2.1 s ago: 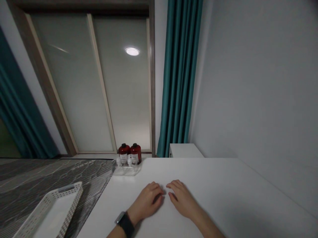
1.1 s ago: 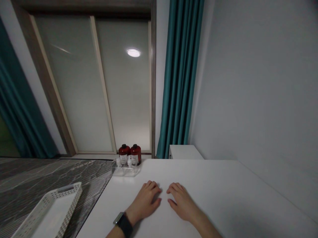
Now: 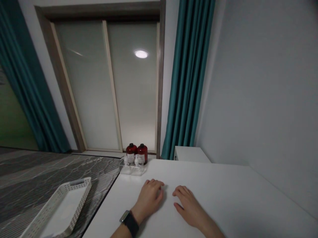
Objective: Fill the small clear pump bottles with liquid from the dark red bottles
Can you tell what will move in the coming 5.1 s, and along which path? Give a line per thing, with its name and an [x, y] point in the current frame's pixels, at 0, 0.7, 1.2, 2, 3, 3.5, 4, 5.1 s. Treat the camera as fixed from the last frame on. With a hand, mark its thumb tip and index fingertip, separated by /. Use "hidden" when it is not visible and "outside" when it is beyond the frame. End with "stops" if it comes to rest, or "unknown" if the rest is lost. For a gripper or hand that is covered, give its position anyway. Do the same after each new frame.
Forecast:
small clear pump bottle: [138, 169] [138, 169] [137, 169] [154, 178] [168, 194] [168, 195] [158, 195] [158, 195]
left hand: [160, 191]/[164, 188] [130, 171]/[130, 166] [130, 172]/[131, 167] [149, 180]/[150, 173] [166, 192]/[168, 187] [169, 192]/[171, 189] [148, 181]/[152, 174] [143, 173]/[145, 171]
right hand: [178, 204]/[172, 199] [159, 190]/[154, 181] [140, 171]/[140, 163] [158, 183]/[157, 175] [175, 205]/[172, 182] [173, 208]/[171, 180] [164, 178]/[162, 175] [144, 157]/[145, 150]

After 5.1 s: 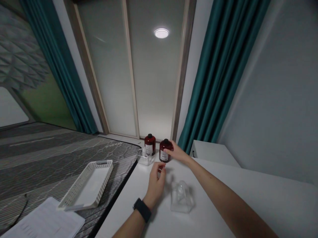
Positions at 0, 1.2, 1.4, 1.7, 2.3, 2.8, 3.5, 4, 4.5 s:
small clear pump bottle: [182, 198] [186, 196] [185, 188] [183, 180] stops
dark red bottle with white label: [165, 151] [222, 205] [221, 204] [221, 204] [209, 222] [207, 223] [210, 212] [214, 216] [214, 216]
black screw cap: [166, 141] [228, 191] [227, 190] [227, 194] [215, 212] [212, 211] [215, 199] [221, 204] [221, 203]
left hand: [164, 168]/[166, 167] [187, 204]/[186, 187] [184, 194]/[183, 175] [180, 183]/[177, 168] [210, 214]/[213, 199] [214, 214]/[213, 206] [206, 213]/[207, 196] [200, 210]/[211, 208] [196, 206]/[210, 207]
right hand: [164, 150]/[165, 142] [225, 209]/[217, 185] [224, 208]/[217, 184] [223, 208]/[216, 185] [217, 237]/[200, 194] outside/[198, 201] [210, 224]/[204, 192] [230, 194]/[216, 179] [226, 198]/[216, 184]

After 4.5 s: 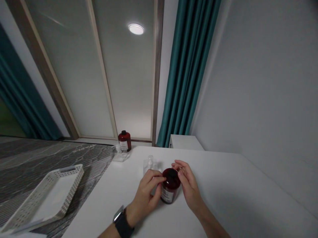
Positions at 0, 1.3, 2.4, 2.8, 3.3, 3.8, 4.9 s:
dark red bottle with white label: [170, 186] [170, 186] [170, 186] [171, 185] [170, 186] [171, 185] [172, 178]
black screw cap: [172, 174] [172, 174] [173, 173] [179, 167] [190, 169] stops
right hand: [179, 171]/[175, 163] [177, 177]/[170, 170] [172, 175]/[170, 167] [179, 170]/[181, 166] [190, 170]/[186, 164] [189, 167]/[187, 161] [172, 175]/[172, 161]

